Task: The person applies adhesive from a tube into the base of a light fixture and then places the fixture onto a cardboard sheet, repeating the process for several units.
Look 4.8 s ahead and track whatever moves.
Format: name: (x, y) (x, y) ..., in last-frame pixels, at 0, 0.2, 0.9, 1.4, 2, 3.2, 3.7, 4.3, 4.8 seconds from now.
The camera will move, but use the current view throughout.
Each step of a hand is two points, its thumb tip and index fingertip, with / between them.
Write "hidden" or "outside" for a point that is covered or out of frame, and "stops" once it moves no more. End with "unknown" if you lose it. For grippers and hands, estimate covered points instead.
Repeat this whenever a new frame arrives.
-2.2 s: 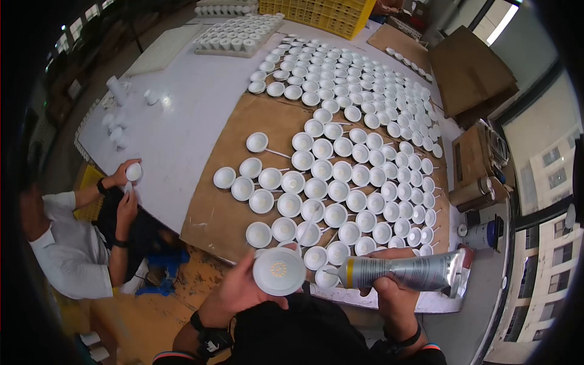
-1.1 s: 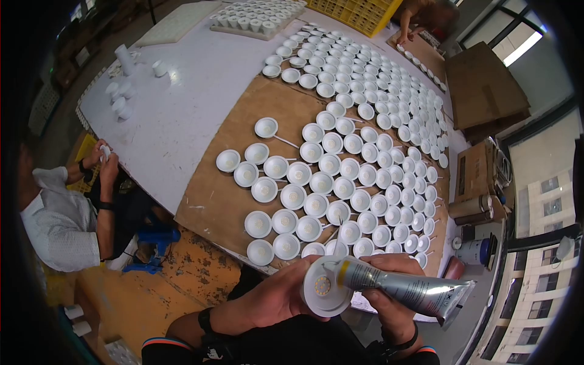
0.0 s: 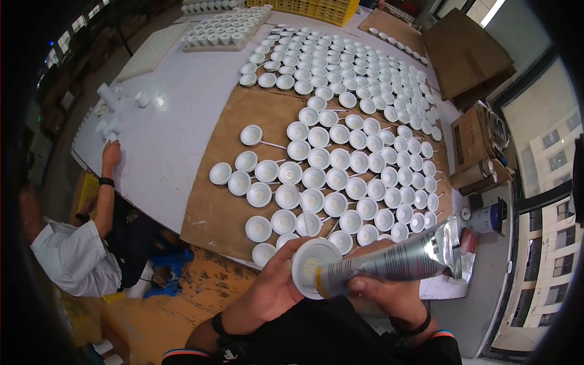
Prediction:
silver adhesive tube: (391, 263) (390, 255) (370, 222) (357, 200) (377, 220) (397, 265) (390, 271) (397, 279) (409, 277)
round white light fixture: (317, 268) (314, 270) (188, 202) (168, 172) hidden (101, 179) (101, 179) (101, 179) hidden
round white light fixture: (221, 173) (221, 173) (221, 173) (221, 173) (214, 199) (303, 264) (300, 277) (307, 280) (326, 267)
left hand: (287, 259)/(312, 240) (285, 256)/(314, 241) (175, 199)/(194, 195) (198, 172)/(187, 161) (215, 199)/(217, 197) (279, 252)/(317, 250) (283, 259)/(317, 258) (287, 262)/(322, 261) (291, 264)/(315, 240)
right hand: (349, 285)/(353, 257) (343, 267)/(345, 244) (351, 225)/(352, 206) (336, 200)/(342, 186) (357, 223)/(358, 204) (357, 279)/(362, 243) (351, 283)/(356, 248) (353, 284)/(361, 254) (372, 279)/(375, 261)

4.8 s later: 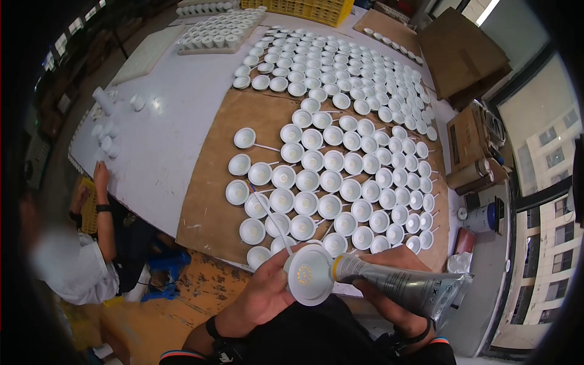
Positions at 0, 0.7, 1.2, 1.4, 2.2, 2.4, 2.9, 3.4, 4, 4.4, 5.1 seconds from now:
silver adhesive tube: (400, 282) (379, 264) (387, 236) (377, 232) (374, 216) (388, 225) (414, 247) (431, 282) (426, 290) (420, 292) (419, 303)
round white light fixture: (310, 275) (312, 273) (249, 252) (216, 221) (151, 151) (151, 151) (151, 151) (151, 151) (151, 151) hidden hidden
round white light fixture: (237, 193) (237, 193) (237, 193) (237, 193) (240, 197) (228, 203) (217, 243) (320, 277) (341, 289) (340, 291) (330, 290)
left hand: (281, 269)/(305, 244) (281, 257)/(317, 250) (245, 240)/(279, 233) (209, 222)/(230, 215) (242, 194)/(239, 185) (229, 199)/(227, 194) (221, 246)/(229, 237) (301, 254)/(335, 251) (315, 274)/(346, 270) (311, 277)/(345, 277) (304, 279)/(335, 272)
right hand: (362, 284)/(366, 266) (336, 271)/(342, 247) (370, 238)/(364, 221) (363, 234)/(356, 224) (362, 214)/(357, 212) (374, 224)/(368, 223) (403, 250)/(394, 236) (405, 292)/(413, 261) (384, 297)/(401, 265) (378, 298)/(395, 268) (380, 300)/(392, 280)

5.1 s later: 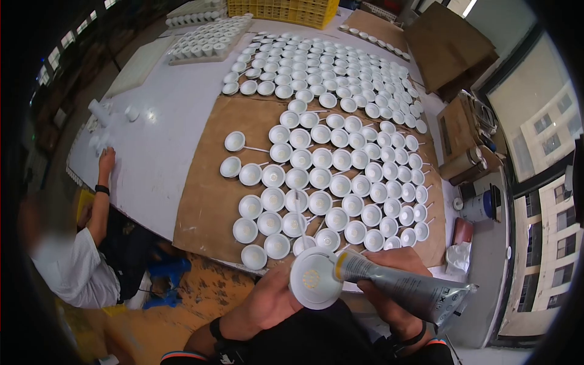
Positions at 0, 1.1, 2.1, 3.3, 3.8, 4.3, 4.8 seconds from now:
silver adhesive tube: (403, 286) (392, 239) (397, 233) (382, 235) (384, 242) (382, 243) (337, 225)
round white light fixture: (316, 278) (315, 260) (265, 248) (247, 240) (245, 244) (235, 239) (190, 202)
left hand: (285, 265)/(318, 259) (284, 243)/(318, 236) (269, 239)/(273, 231) (248, 234)/(253, 225) (236, 234)/(249, 224) (209, 227)/(230, 214) (194, 209)/(185, 192)
right hand: (362, 283)/(372, 262) (353, 246)/(360, 225) (376, 234)/(377, 219) (363, 237)/(364, 222) (364, 244)/(367, 228) (363, 245)/(364, 230) (313, 225)/(323, 212)

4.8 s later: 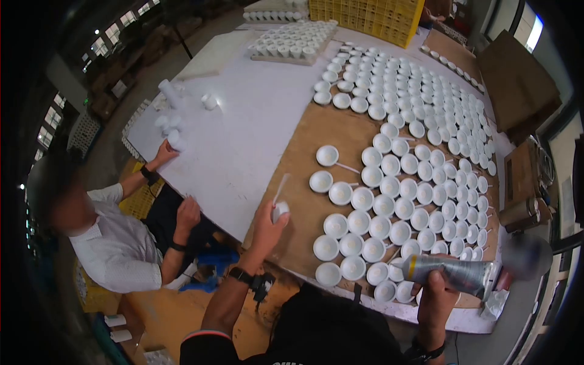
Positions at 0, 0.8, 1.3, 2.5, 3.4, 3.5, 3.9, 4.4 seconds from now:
silver adhesive tube: (449, 273) (430, 246) (425, 248) (412, 238) (409, 233) (406, 230) (418, 238) (416, 237)
round white light fixture: (280, 213) (262, 190) (260, 198) (253, 204) stops
left hand: (284, 220)/(276, 201) (248, 182)/(267, 179) (244, 188)/(267, 187) (248, 196)/(248, 189) (258, 200)/(258, 197) (259, 199)/(258, 196) (304, 206)/(296, 184) (306, 209)/(299, 190)
right hand: (434, 272)/(436, 258) (420, 243)/(422, 233) (432, 246)/(420, 234) (418, 232)/(407, 223) (413, 231)/(404, 221) (409, 229)/(399, 218) (423, 236)/(412, 224) (419, 235)/(409, 226)

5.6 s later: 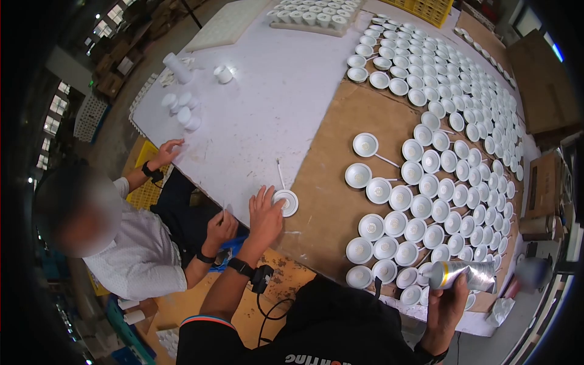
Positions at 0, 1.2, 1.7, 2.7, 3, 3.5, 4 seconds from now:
silver adhesive tube: (462, 275) (462, 273) (463, 274) (487, 306) (496, 310) (500, 320) (501, 333)
round white light fixture: (285, 203) (291, 189) (296, 180) (271, 333) stops
round white light fixture: (358, 175) (358, 175) (358, 175) (358, 176) (357, 184) (399, 294) (437, 332)
small white reflector ring: (286, 203) (291, 189) (294, 181) hidden hidden hidden hidden
left hand: (279, 212)/(284, 200) (283, 198)/(291, 188) (286, 188)/(296, 179) (359, 177)/(343, 174) (350, 190)/(351, 189) (399, 295)/(413, 277) (435, 314)/(451, 307)
right hand: (466, 273)/(456, 263) (466, 271)/(455, 261) (468, 272)/(456, 262) (493, 305)/(486, 294) (499, 312)/(492, 300) (501, 327)/(491, 309) (491, 342)/(495, 316)

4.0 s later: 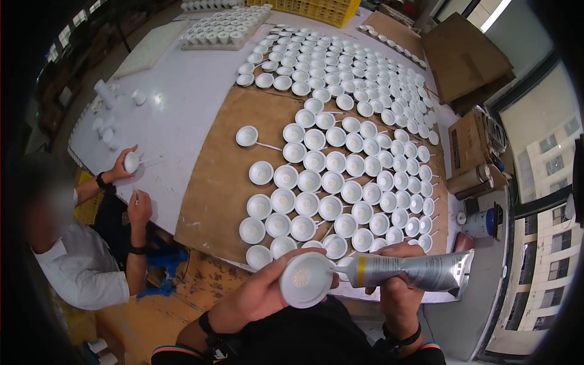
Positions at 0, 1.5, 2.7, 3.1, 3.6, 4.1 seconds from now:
silver adhesive tube: (409, 271) (396, 302) (386, 284) (391, 282) (393, 278) (388, 283)
round white light fixture: (306, 279) (315, 300) (320, 282) (315, 280) (318, 277) (320, 275)
left hand: (285, 253)/(321, 251) (288, 276)/(327, 284) (286, 269)/(320, 256) (280, 266)/(319, 254) unknown
right hand: (390, 284)/(388, 252) (356, 303)/(370, 274) (345, 299)/(343, 277) (348, 294)/(355, 263) (351, 286)/(354, 260) (348, 289)/(354, 260)

